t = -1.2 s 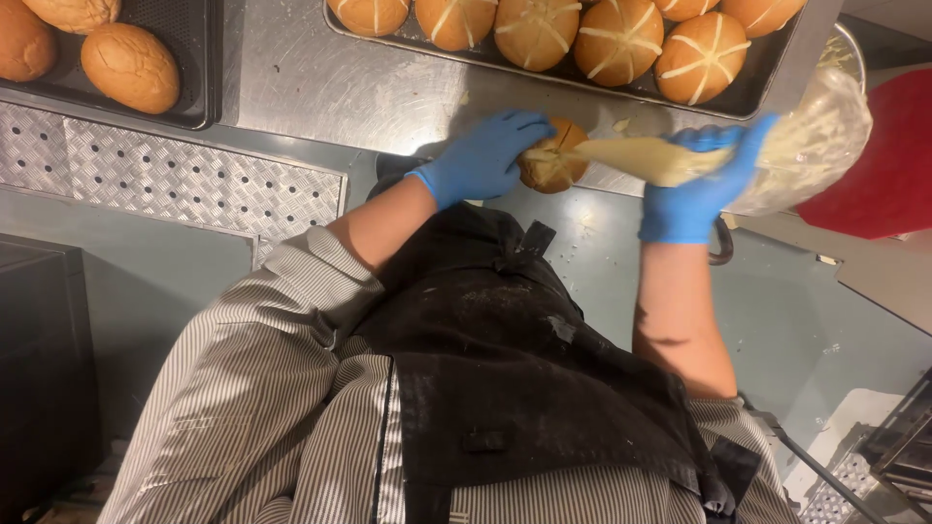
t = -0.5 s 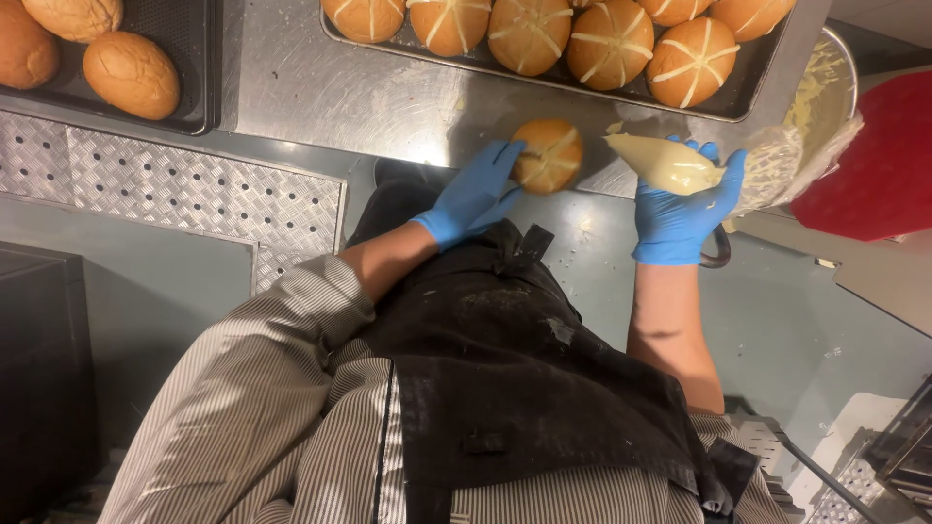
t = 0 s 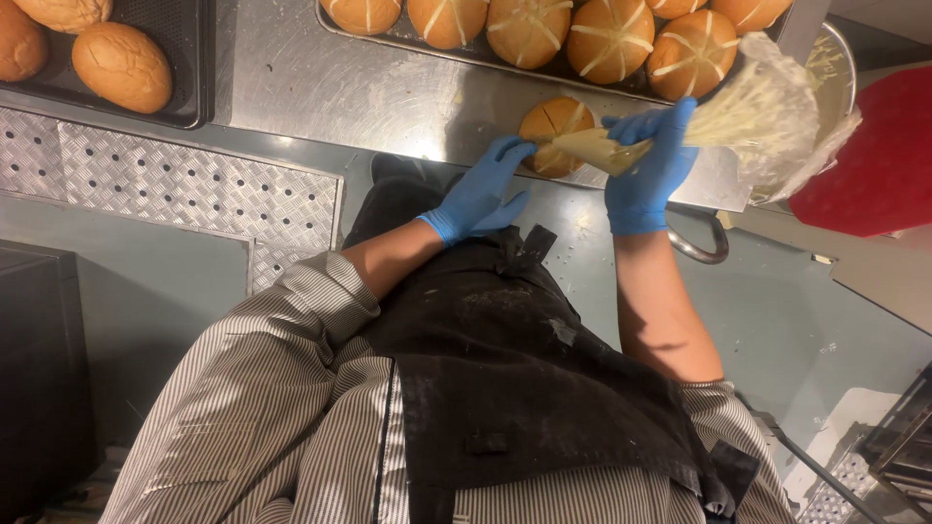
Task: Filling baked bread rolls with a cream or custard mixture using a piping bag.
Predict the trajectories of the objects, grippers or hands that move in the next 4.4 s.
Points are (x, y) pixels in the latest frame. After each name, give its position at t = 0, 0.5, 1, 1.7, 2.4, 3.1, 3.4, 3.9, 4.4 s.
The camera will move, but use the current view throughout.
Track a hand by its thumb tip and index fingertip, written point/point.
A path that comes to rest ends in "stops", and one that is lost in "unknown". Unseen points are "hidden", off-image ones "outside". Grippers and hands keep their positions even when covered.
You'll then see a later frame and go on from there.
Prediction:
scored round bread roll with cream: (556, 134) (553, 133) (553, 149) (547, 143) (580, 137) outside outside outside outside
clear piping bag of cream: (696, 131) (685, 113) (711, 158) (674, 134) (792, 270) (679, 276) (622, 223) (628, 184) (582, 171)
left hand: (524, 195)/(532, 145) (505, 180)/(518, 133) (511, 172)/(538, 141) (508, 166)/(510, 138) (568, 167)/(555, 131) outside outside outside outside
right hand: (689, 104)/(654, 134) (651, 87)/(629, 111) (770, 122)/(723, 153) (633, 113)/(612, 134) (860, 270)/(825, 261) (735, 272)/(709, 272) (677, 218)/(661, 203) (684, 193)/(629, 186) (787, 108)/(757, 114)

